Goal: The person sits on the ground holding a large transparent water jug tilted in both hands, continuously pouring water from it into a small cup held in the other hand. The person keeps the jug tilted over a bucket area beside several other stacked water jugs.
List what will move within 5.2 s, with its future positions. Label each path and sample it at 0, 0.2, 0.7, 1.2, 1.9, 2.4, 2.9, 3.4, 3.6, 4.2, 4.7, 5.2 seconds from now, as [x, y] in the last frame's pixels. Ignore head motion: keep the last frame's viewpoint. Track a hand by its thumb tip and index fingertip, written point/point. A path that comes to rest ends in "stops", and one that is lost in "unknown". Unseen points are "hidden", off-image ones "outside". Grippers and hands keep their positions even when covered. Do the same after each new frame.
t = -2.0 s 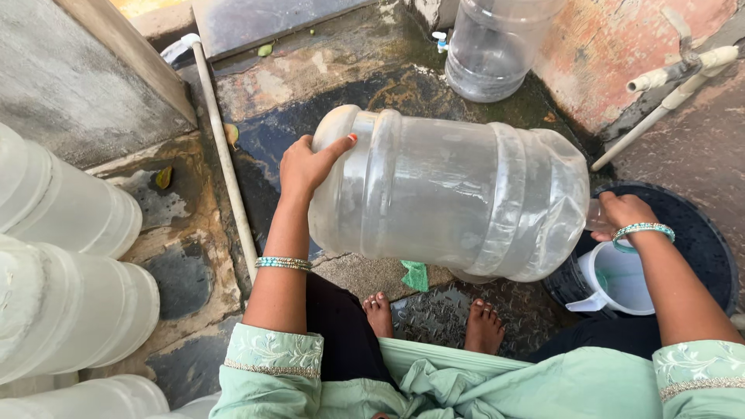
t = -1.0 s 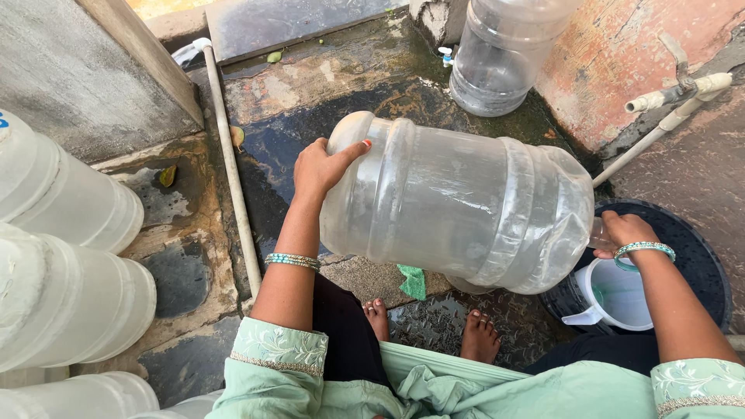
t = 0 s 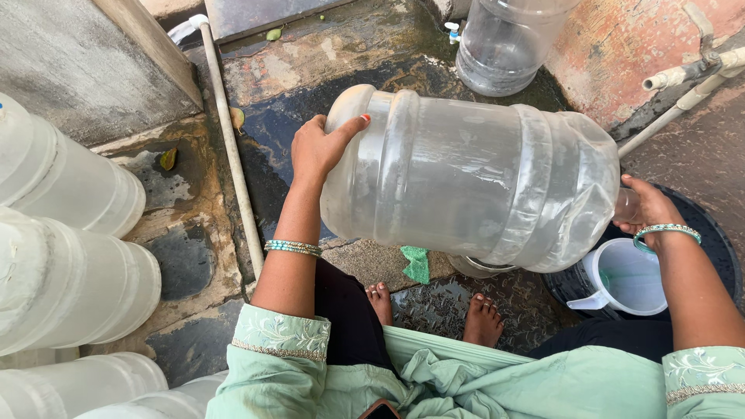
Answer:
large transparent water jug: [468, 179] [470, 182] [468, 181] [466, 182] [463, 184] [487, 150] [469, 177] [470, 180] [471, 182] [471, 182] [478, 193] [474, 199]
left hand: [363, 123]/[335, 128] [366, 125]/[337, 133] [362, 126]/[333, 133] [359, 126]/[328, 129] [358, 127]/[327, 131] [365, 123]/[339, 105] [370, 130]/[335, 129] [372, 130]/[335, 130] [372, 129]/[337, 132] [367, 135]/[331, 127] [378, 147]/[348, 138] [389, 154]/[352, 148]
right hand: [627, 176]/[616, 191] [632, 181]/[620, 187] [631, 183]/[618, 189] [625, 185]/[615, 196] [622, 185]/[612, 197] [677, 160]/[652, 172] [647, 176]/[629, 190] [640, 180]/[626, 192] [640, 182]/[623, 199] [638, 195]/[627, 206] [643, 210]/[632, 219] [637, 209]/[629, 225]

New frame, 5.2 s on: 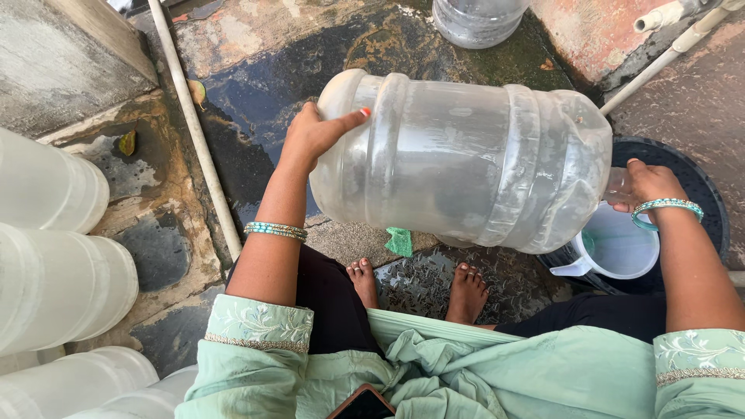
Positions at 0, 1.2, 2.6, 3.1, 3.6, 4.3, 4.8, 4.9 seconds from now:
large transparent water jug: [461, 162] [467, 154] [464, 152] [458, 154] [454, 156] [442, 170] [458, 170] [460, 169]
left hand: [364, 119]/[325, 115] [344, 147]/[325, 89] [330, 75]/[321, 97] [327, 75]/[322, 90] [340, 76]/[319, 105] [329, 91]/[320, 114] [345, 96]/[336, 113] [347, 95]/[338, 113]
right hand: [632, 160]/[623, 177] [645, 152]/[632, 173] [648, 150]/[638, 166] [645, 154]/[625, 184] [642, 159]/[623, 189] [630, 179]/[610, 197] [638, 168]/[625, 186] [638, 169]/[624, 187]

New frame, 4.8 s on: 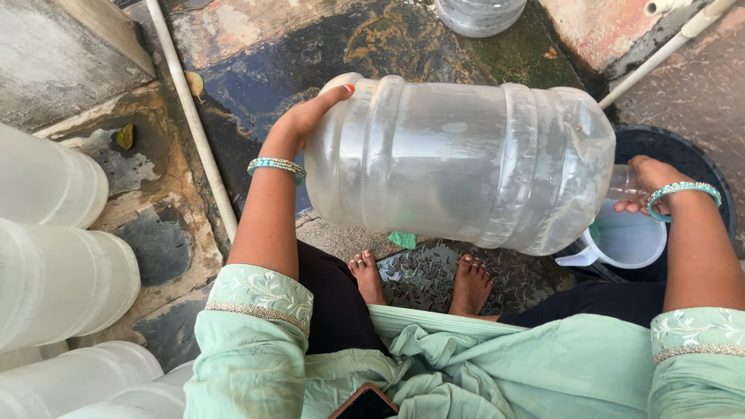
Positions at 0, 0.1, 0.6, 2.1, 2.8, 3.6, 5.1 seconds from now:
large transparent water jug: [459, 164] [461, 163] [470, 165] [463, 141] [468, 156] [460, 157] [459, 166]
left hand: [347, 90]/[337, 107] [349, 89]/[339, 107] [356, 89]/[344, 108] [360, 82]/[324, 92] [364, 96]/[332, 107] [363, 92]/[315, 95] [350, 88]/[342, 108]
right hand: [635, 162]/[622, 180] [635, 163]/[621, 181] [639, 161]/[627, 177] [628, 152]/[612, 173] [627, 162]/[613, 185] [627, 144]/[625, 178] [625, 164]/[611, 183]

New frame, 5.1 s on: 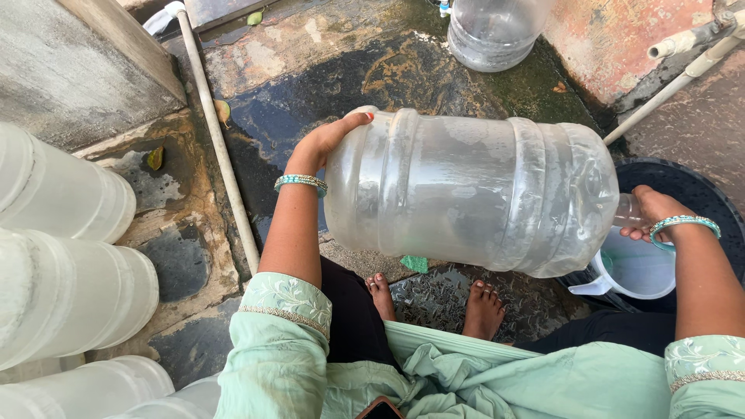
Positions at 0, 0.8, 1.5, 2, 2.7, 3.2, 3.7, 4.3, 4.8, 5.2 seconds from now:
large transparent water jug: [470, 192] [468, 191] [468, 190] [466, 181] [472, 173] [500, 115] [496, 116] [485, 156] [492, 127] [478, 150]
left hand: [366, 117]/[358, 135] [365, 121]/[355, 135] [365, 121]/[354, 135] [358, 119]/[341, 128] [361, 110]/[331, 122] [343, 81]/[325, 57] [334, 97]/[322, 66] [365, 104]/[344, 110] [358, 101]/[342, 84] [362, 112]/[344, 112]
right hand: [638, 192]/[624, 211] [637, 190]/[625, 217] [641, 188]/[625, 220] [641, 182]/[626, 204] [651, 169]/[633, 189] [718, 145]/[666, 144] [707, 145]/[688, 142] [687, 154]/[659, 173] [682, 148]/[665, 151] [658, 163]/[636, 171]

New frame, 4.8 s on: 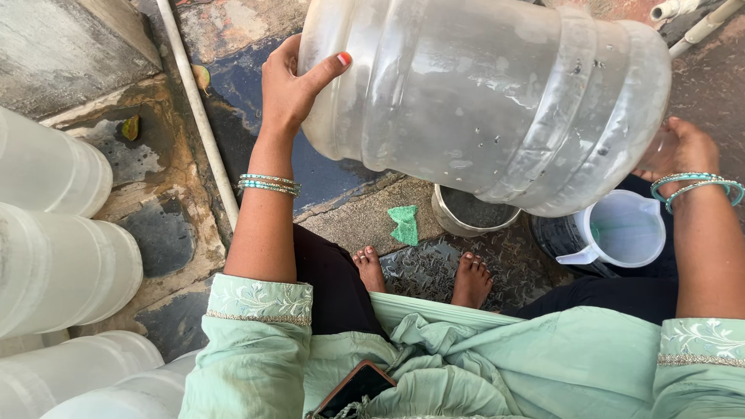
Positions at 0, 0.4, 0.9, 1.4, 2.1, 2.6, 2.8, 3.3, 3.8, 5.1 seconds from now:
large transparent water jug: [483, 95] [469, 119] [476, 131] [465, 148] [463, 163] [464, 161] [470, 162] [471, 140] [479, 118] [508, 66]
left hand: [344, 63]/[327, 45] [348, 76]/[329, 77] [357, 86]/[337, 94] [360, 95]/[333, 108] [357, 82]/[336, 114] [370, 85]/[349, 106] [365, 90]/[342, 107] [359, 81]/[337, 88] [362, 58]/[333, 68] [274, 20]/outside
right hand: [671, 120]/[654, 122] [646, 135]/[624, 143] [644, 152]/[630, 157] [634, 157]/[622, 169] [628, 167]/[614, 185] [638, 162]/[627, 177] [637, 164]/[625, 171] [657, 138]/[638, 159] [664, 138]/[651, 143] outside/[722, 75]

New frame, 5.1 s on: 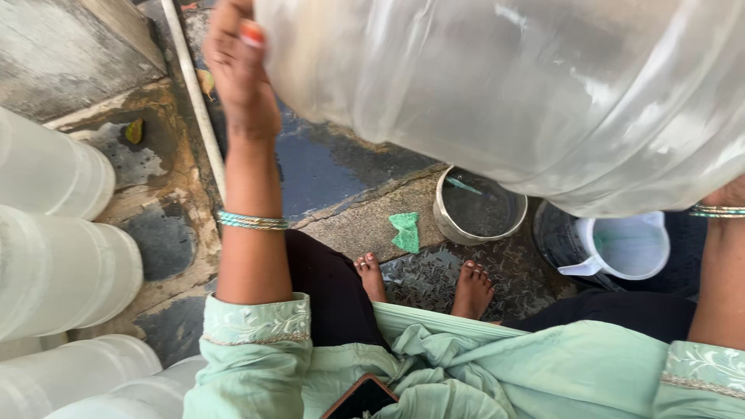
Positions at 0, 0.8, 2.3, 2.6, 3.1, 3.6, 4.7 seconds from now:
large transparent water jug: [512, 76] [480, 132] [473, 162] [476, 166] [483, 165] [480, 159] [472, 132]
left hand: [279, 28]/outside [359, 82]/[332, 88] [371, 89]/[332, 109] [368, 83]/[332, 108] [377, 91]/[343, 92] [378, 87]/[350, 99] [371, 78]/[333, 76]
right hand: outside/[727, 87] [671, 147]/[646, 155] [639, 169]/[629, 178] [640, 172]/[628, 180] [648, 171]/[635, 178] [648, 168]/[631, 174] [651, 143]/[632, 158]

